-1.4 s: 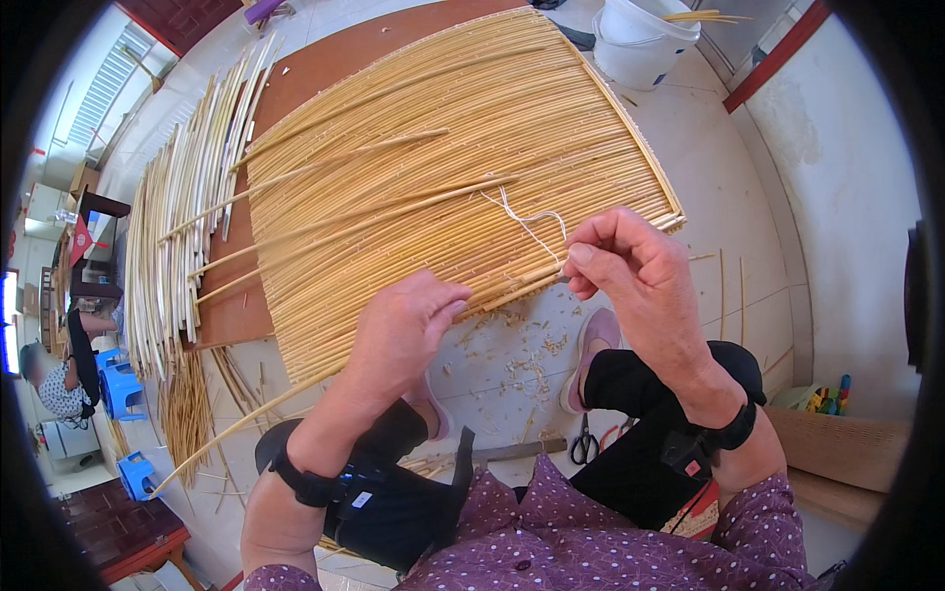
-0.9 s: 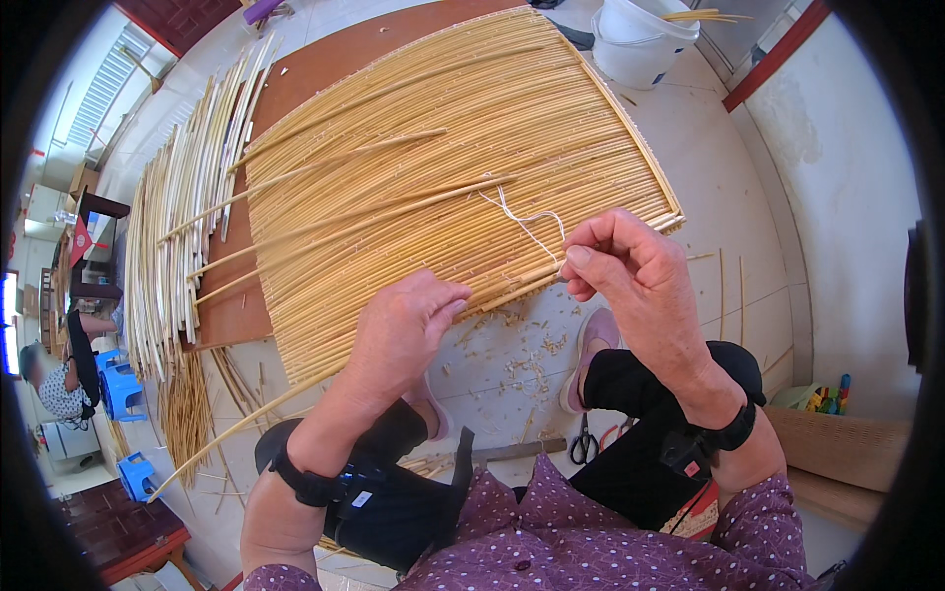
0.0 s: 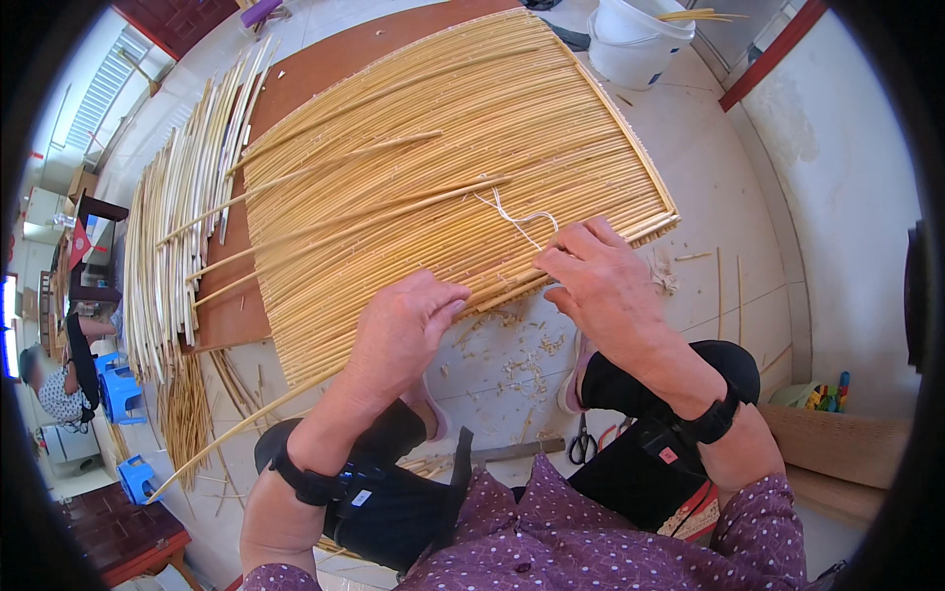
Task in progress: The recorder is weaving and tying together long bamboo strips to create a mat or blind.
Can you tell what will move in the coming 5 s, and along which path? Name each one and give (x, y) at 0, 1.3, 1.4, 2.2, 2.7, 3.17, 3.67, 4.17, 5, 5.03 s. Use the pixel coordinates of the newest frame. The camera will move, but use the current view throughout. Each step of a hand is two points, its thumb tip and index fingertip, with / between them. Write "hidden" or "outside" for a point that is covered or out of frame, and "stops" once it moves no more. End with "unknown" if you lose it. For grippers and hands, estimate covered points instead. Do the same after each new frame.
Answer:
long bamboo strip: (475, 298) (484, 294) (486, 293) (481, 296) (443, 311) (414, 323) (420, 321) (421, 322) (347, 357) (347, 356)
left hand: (457, 306)/(459, 290) (473, 303)/(475, 290) (471, 308)/(475, 291) (464, 306)/(468, 294) (432, 340)/(428, 288) (393, 339)/(399, 322) (401, 338)/(411, 320) (402, 337)/(412, 319) (324, 372)/(314, 352) (323, 372)/(312, 352)
right hand: (564, 281)/(556, 266) (547, 276)/(542, 268) (547, 274)/(545, 269) (543, 279)/(539, 265) (534, 289)/(530, 264) (517, 292)/(511, 276) (516, 290)/(512, 277) (516, 285)/(513, 276) (521, 283)/(520, 269) (521, 283)/(520, 269)

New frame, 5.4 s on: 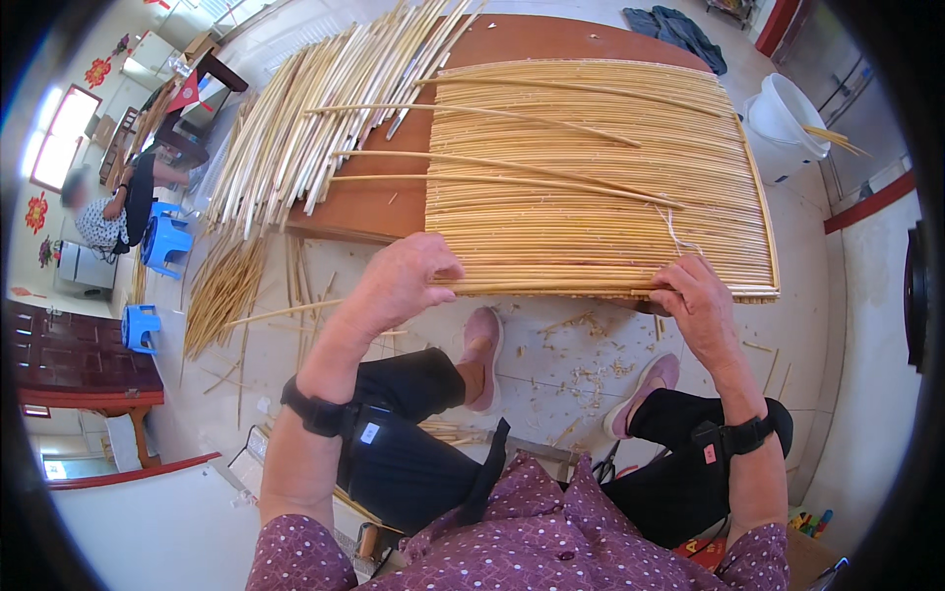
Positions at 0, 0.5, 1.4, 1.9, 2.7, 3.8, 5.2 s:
long bamboo strip: (492, 287) (492, 287) (500, 286) (609, 282) (618, 285) (510, 289) (494, 284)
left hand: (449, 293)/(453, 272) (450, 297)/(454, 268) (487, 233)/(485, 224) (603, 292)/(604, 264) (605, 290)/(598, 279) (603, 291)/(618, 284) (460, 289)/(462, 270)
right hand: (662, 291)/(665, 279) (663, 292)/(668, 278) (666, 297)/(668, 274) (692, 293)/(693, 274) (680, 299)/(689, 282) (674, 297)/(679, 286) unknown

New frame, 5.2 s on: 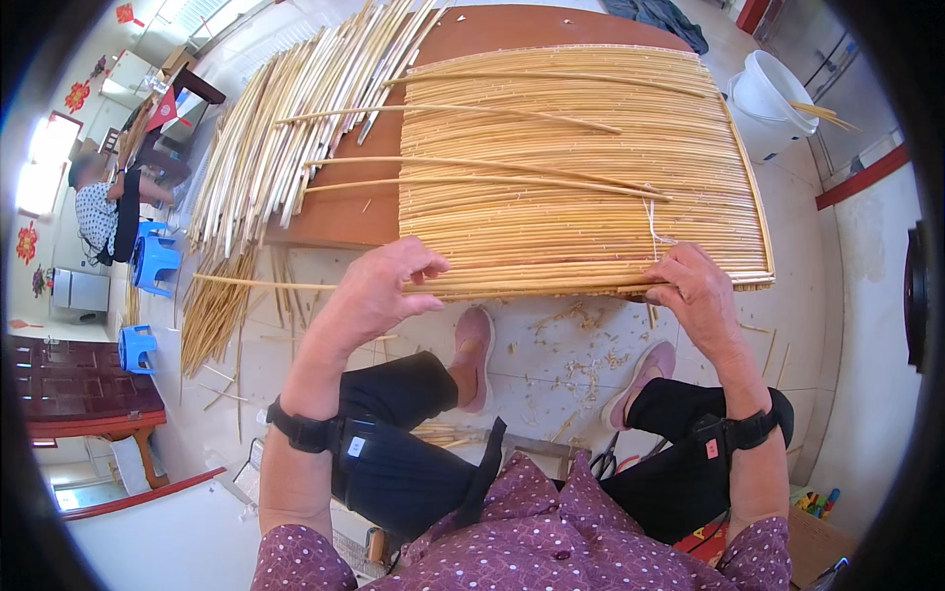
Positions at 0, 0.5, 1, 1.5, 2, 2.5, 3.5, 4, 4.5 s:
long bamboo strip: (472, 288) (506, 288) (518, 286) (506, 287) (477, 282) (456, 285) (580, 277) (607, 276) (609, 277)
left hand: (438, 296)/(439, 275) (437, 289)/(437, 278) (443, 285)/(441, 275) (442, 289)/(443, 273) (414, 293)/(417, 263) (396, 289)/(398, 278) (557, 287)/(570, 268) (588, 286)/(599, 274) (589, 285)/(597, 276)

